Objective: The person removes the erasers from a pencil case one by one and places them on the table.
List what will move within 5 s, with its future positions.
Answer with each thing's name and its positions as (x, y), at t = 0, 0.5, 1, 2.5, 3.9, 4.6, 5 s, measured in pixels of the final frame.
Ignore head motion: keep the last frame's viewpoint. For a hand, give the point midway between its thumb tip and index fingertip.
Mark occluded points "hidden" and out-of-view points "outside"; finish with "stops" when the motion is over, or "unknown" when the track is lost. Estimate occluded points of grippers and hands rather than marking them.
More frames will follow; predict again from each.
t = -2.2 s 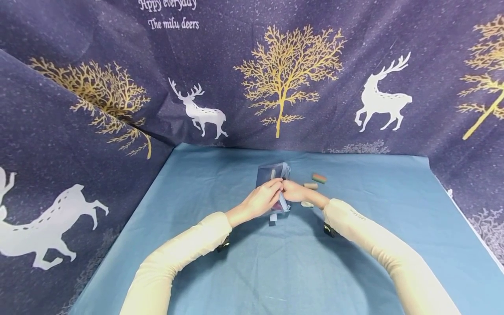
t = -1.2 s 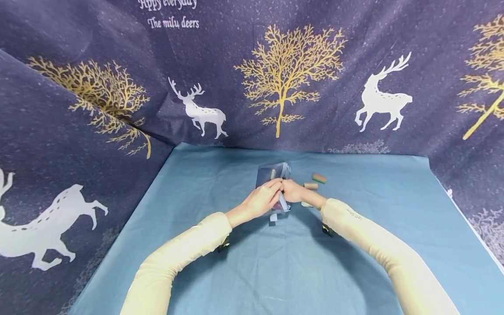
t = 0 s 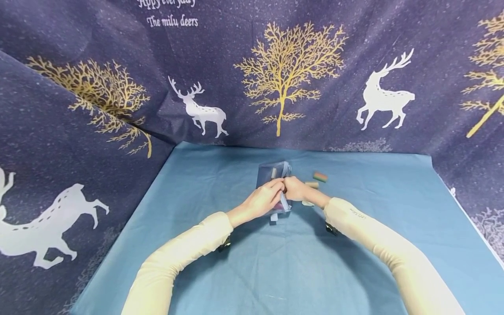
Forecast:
white rectangular eraser: hidden hidden hidden (289, 191) (299, 186) (306, 186) (310, 187)
left hand: (282, 191) (281, 191) (283, 192) (283, 192) (275, 188) stops
right hand: (287, 193) (287, 193) (285, 194) (290, 193) (301, 186) (308, 187) (312, 188)

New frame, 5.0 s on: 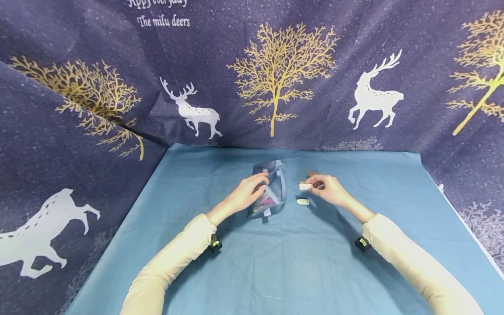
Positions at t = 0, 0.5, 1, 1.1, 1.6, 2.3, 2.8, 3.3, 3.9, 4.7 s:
white rectangular eraser: (305, 186) (311, 191) (317, 196) (317, 196) (320, 202) stops
right hand: (307, 188) (313, 192) (318, 197) (319, 198) (322, 203) (322, 206) (316, 199) (310, 196) (302, 190) (293, 187)

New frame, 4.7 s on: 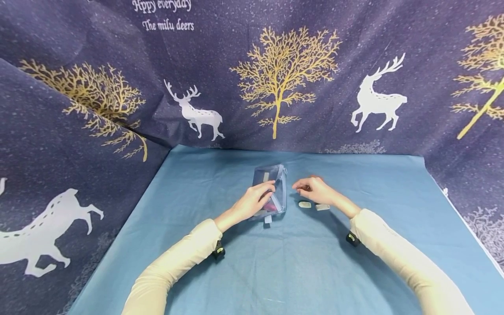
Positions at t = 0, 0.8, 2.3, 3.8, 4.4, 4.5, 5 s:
right hand: (295, 190) (286, 191) (279, 193) (267, 190) stops

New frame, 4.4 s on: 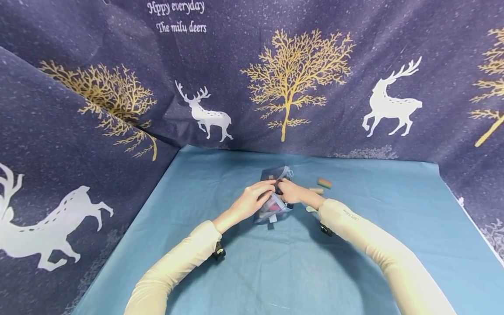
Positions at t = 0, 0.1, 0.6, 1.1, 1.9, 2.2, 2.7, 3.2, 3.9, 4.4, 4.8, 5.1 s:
white eraser with printed sleeve: hidden hidden hidden hidden hidden (279, 195) (282, 194) (286, 193) (292, 192) (295, 191) (298, 191) (299, 189)
right hand: (274, 193) (274, 193) (272, 190) (279, 196) (278, 197) (280, 198) (284, 197) (287, 196) (293, 193) (297, 193) (300, 191) (301, 190)

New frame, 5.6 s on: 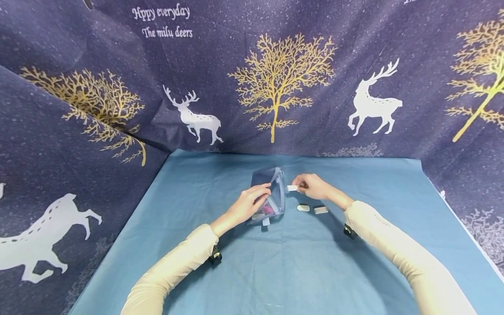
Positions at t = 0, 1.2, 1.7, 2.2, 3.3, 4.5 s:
white eraser with printed sleeve: (292, 188) (299, 187) (302, 186) (306, 184) (313, 181) (322, 193)
right hand: (294, 188) (303, 187) (306, 187) (310, 185) (317, 183) (323, 196)

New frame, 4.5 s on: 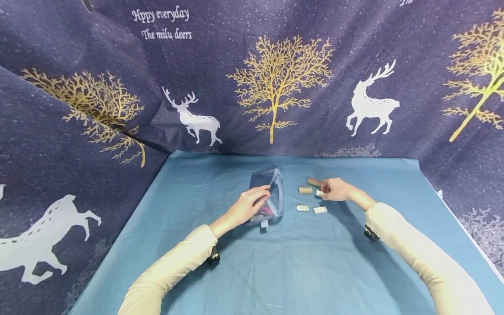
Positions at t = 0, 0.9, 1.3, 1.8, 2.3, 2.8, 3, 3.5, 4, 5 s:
right hand: (322, 196) (322, 199) (323, 191) (320, 186) (310, 186) (298, 187) (295, 188) (290, 188) (284, 192) (277, 198)

